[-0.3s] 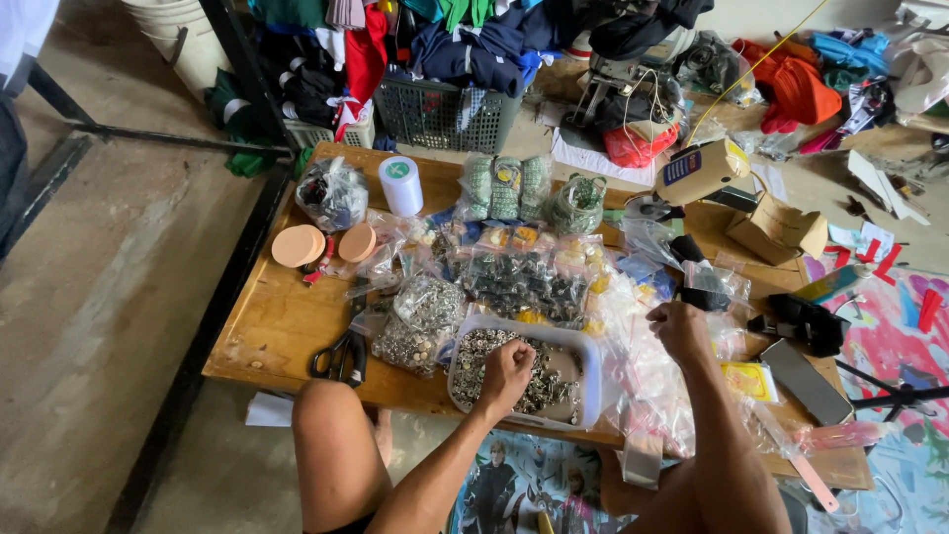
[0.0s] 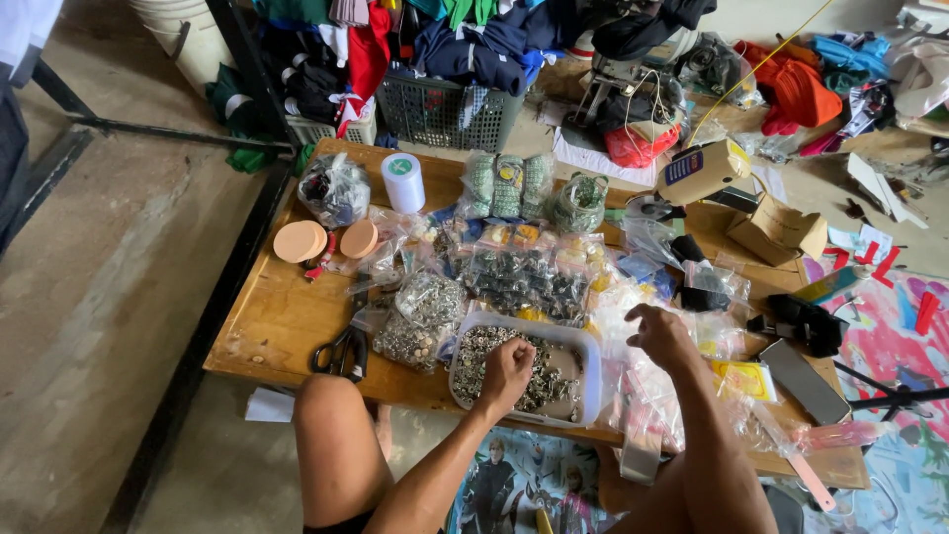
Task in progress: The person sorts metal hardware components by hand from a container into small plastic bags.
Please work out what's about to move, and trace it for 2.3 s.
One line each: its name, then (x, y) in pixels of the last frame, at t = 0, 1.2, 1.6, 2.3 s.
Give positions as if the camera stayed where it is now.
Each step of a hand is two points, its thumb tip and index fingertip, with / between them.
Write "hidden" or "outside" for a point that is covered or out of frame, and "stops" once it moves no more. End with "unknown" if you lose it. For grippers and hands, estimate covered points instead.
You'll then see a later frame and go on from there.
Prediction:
left hand: (531, 351)/(537, 358) (525, 350)/(527, 352) (519, 333)/(522, 338) (518, 339)/(525, 340)
right hand: (631, 346)/(627, 322) (547, 356)/(550, 324) (543, 341)/(541, 346) (533, 362)/(529, 360)

